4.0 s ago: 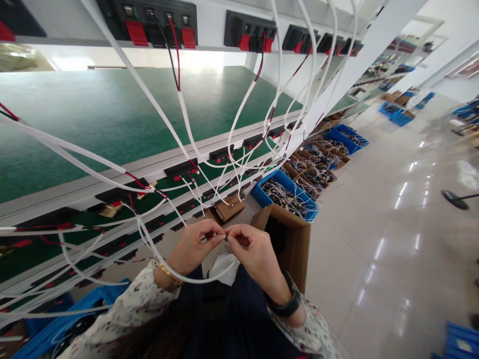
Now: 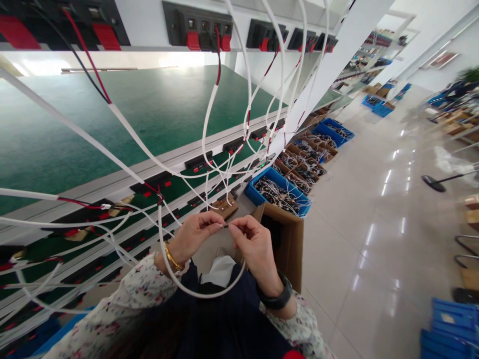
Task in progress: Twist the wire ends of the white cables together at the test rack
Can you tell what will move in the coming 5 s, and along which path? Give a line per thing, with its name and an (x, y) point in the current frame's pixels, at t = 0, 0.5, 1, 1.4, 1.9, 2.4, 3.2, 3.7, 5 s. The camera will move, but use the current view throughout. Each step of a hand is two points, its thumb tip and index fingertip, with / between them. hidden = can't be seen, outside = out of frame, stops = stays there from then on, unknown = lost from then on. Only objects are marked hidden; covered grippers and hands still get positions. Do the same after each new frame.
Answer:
white cable with red and black wires: (168, 266) (165, 272) (165, 272) (164, 273) (163, 273) (163, 274) (162, 277) (161, 277) (149, 275)
left hand: (223, 225)/(224, 228) (223, 227)/(224, 230) (223, 227)/(225, 230) (221, 229)/(222, 231) (222, 230)/(223, 233) (224, 231)/(223, 233) (224, 235)/(224, 237) (225, 236)/(224, 240) (219, 236)/(220, 240)
right hand: (231, 227)/(230, 228) (230, 228)/(227, 228) (231, 230)/(226, 229) (229, 232)/(224, 230) (228, 233)/(225, 232) (230, 233)/(227, 234) (232, 238)/(228, 240) (231, 238)/(229, 239) (226, 239)/(226, 245)

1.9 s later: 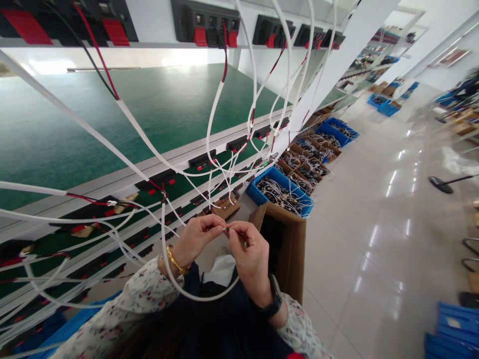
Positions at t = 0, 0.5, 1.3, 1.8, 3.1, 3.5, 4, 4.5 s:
white cable with red and black wires: (168, 269) (168, 270) (166, 273) (165, 273) (154, 271) (154, 271) (162, 270) (180, 242)
left hand: (226, 228)/(227, 231) (228, 229)/(227, 231) (228, 233)/(228, 235) (229, 234)/(228, 238) (223, 234)/(223, 239) (222, 235)/(224, 239) (224, 233)/(226, 238) (190, 228)/(205, 217)
right hand: (232, 232)/(229, 230) (234, 232)/(230, 232) (235, 237)/(231, 238) (235, 236)/(232, 237) (230, 238)/(229, 243) (230, 239)/(228, 243) (230, 238)/(227, 242) (232, 227)/(231, 229)

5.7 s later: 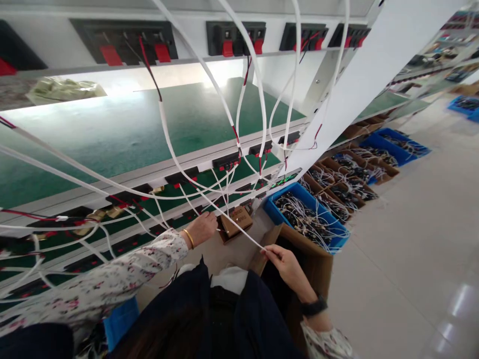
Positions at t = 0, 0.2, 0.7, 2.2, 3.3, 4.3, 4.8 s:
white cable with red and black wires: (225, 214) (240, 218) (246, 223) (190, 234) (194, 236) (192, 242) (191, 245)
left hand: (216, 225)/(215, 228) (228, 232)/(226, 237) (239, 221)/(244, 220) (233, 210)/(228, 217) (225, 218)/(228, 213) (225, 221)/(227, 221) (225, 222)/(227, 223)
right hand: (265, 250)/(261, 253) (288, 249)/(286, 248) (324, 221)/(326, 224) (234, 219)/(228, 216) (233, 216)/(232, 218) (232, 219)/(230, 221) (232, 221)/(228, 222)

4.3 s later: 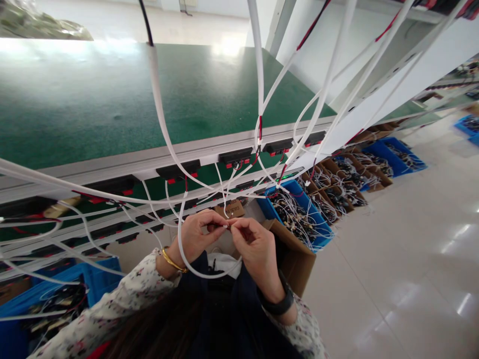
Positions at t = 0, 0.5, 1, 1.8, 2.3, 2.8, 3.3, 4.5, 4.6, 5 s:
white cable with red and black wires: (183, 257) (182, 260) (180, 262) (177, 273) (178, 269) (203, 208) hidden hidden hidden hidden
white cable with red and black wires: hidden hidden hidden hidden hidden hidden (247, 175) (304, 236) (321, 230) (313, 232)
left hand: (225, 228)/(226, 228) (224, 229)/(226, 230) (228, 236)/(229, 233) (223, 240)/(224, 243) (224, 239)/(224, 239) (177, 244)/(183, 240) (226, 190)/(230, 187) (235, 210)/(234, 215) (240, 221)/(237, 226) (257, 240)/(265, 241)
right hand: (234, 230)/(231, 233) (234, 231)/(229, 233) (234, 234)/(229, 235) (232, 246)/(229, 253) (229, 242)/(224, 244) (231, 198)/(229, 201) (242, 190)/(243, 182) (362, 289)/(337, 274) (382, 289)/(366, 267) (403, 258)/(397, 251)

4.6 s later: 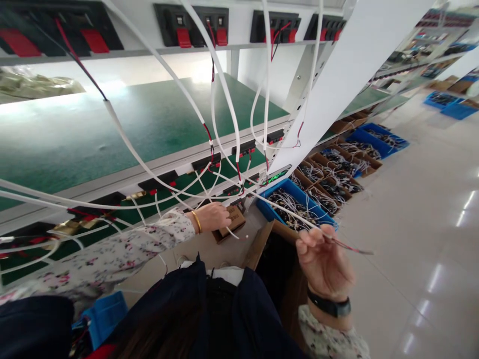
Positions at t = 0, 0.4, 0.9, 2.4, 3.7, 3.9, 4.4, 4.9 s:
white cable with red and black wires: (284, 209) (271, 210) (227, 221) (208, 233) (205, 240) stops
left hand: (226, 221)/(225, 226) (244, 235)/(252, 234) (229, 217)/(236, 211) (230, 206)/(235, 209) (233, 222)/(231, 222) (233, 222)/(231, 222) (233, 223)/(231, 224) (234, 225)/(234, 226)
right hand: (332, 245)/(321, 231) (332, 212)/(330, 208) (271, 231)/(272, 231) (242, 210)/(244, 212) (240, 222)/(238, 225) stops

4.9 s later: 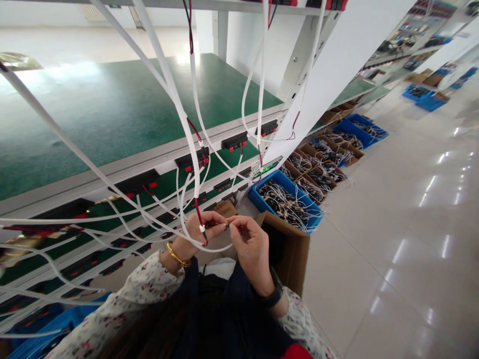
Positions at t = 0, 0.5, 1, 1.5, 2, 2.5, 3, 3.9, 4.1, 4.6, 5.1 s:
white cable with red and black wires: (195, 244) (195, 246) (194, 249) (194, 248) (194, 248) (218, 224) stops
white cable with red and black wires: hidden hidden hidden hidden hidden (234, 173) (250, 172) (309, 183) (304, 186) (288, 210) (266, 214)
left hand: (226, 227)/(226, 227) (225, 228)/(224, 228) (223, 229)/(223, 229) (223, 228)/(223, 230) (224, 229)/(224, 232) (211, 214)/(213, 213) (201, 186)/(204, 187) unknown
right hand: (233, 227)/(229, 227) (229, 229)/(227, 232) (228, 233)/(228, 237) (229, 231)/(229, 236) (230, 231)/(229, 237) (246, 203)/(246, 199) (252, 192)/(246, 193) (379, 210)/(374, 207) (390, 209)/(388, 205) (336, 208)/(331, 210) (300, 194)/(294, 198)

